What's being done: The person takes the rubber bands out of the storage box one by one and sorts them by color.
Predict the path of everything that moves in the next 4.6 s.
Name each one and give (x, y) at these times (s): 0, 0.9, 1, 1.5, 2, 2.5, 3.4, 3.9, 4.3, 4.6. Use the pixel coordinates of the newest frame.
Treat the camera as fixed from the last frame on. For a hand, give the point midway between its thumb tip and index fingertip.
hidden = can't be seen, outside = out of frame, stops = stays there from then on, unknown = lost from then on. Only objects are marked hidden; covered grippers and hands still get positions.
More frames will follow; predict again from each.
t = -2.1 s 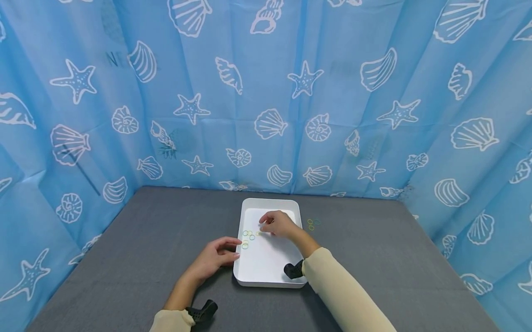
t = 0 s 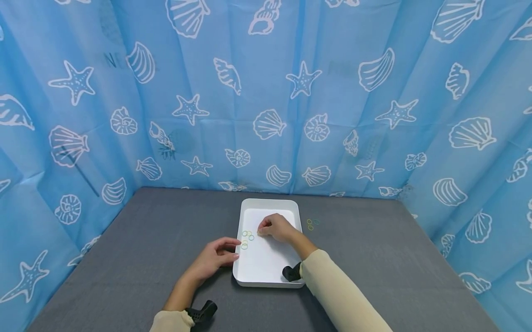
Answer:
yellow rubber band: (259, 233) (269, 217) (271, 215) (287, 215) (301, 224) (310, 228) (311, 231) stops
right hand: (264, 232) (274, 214) (276, 213) (293, 213) (307, 221) (318, 228) (318, 232) (320, 230) stops

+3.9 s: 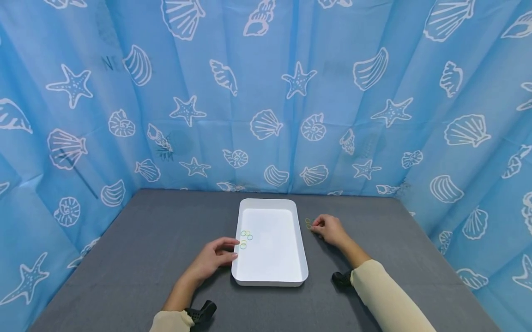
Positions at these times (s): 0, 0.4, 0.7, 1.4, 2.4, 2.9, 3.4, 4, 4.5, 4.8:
right hand: (318, 229) (317, 230) (321, 229) (318, 232) (318, 227) (305, 210) (284, 207) (261, 222) (257, 234) (256, 235)

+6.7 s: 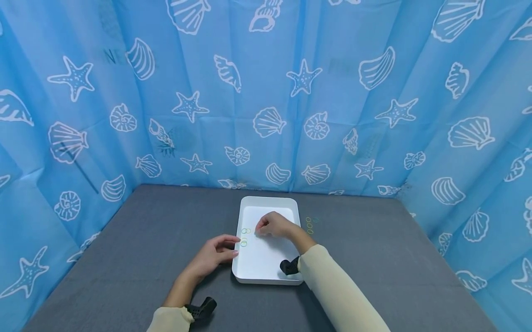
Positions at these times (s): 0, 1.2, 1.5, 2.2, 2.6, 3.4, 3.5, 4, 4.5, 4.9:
green rubber band: (256, 232) (296, 216) (306, 219) (316, 224) stops
right hand: (263, 232) (301, 213) (311, 217) (322, 223) (322, 223) (323, 218) (322, 215) (310, 206) (291, 203) (277, 208)

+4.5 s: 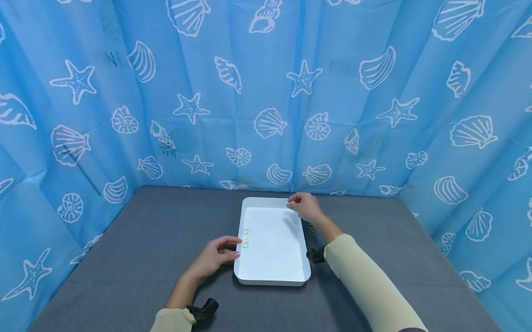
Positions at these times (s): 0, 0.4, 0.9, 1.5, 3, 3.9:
green rubber band: (246, 231) (246, 231) (246, 231) (246, 231) (248, 231) (266, 219)
right hand: (293, 204) (278, 208) (264, 219) (252, 228) (255, 229) (271, 217)

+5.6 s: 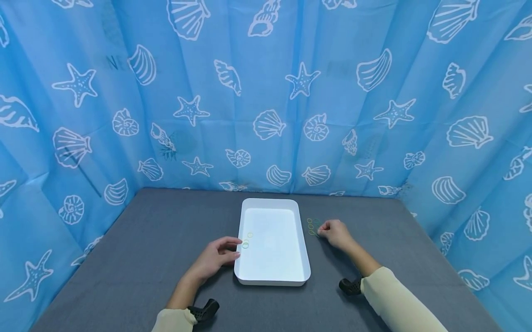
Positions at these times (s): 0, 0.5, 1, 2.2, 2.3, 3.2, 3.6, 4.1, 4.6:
right hand: (325, 234) (328, 233) (327, 232) (307, 209) (302, 208) (266, 217) (257, 226) (254, 234) (256, 237)

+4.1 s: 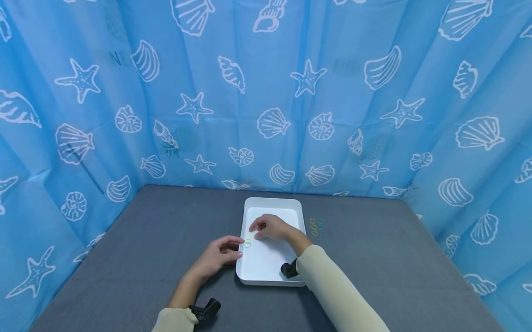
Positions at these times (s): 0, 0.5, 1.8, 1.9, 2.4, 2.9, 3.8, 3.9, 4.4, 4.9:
yellow rubber band: (252, 234) (253, 236) (259, 222) (260, 217) (279, 210) (303, 220) (317, 238) stops
right hand: (257, 233) (258, 236) (264, 219) (265, 216) (285, 208) (309, 218) (323, 238) stops

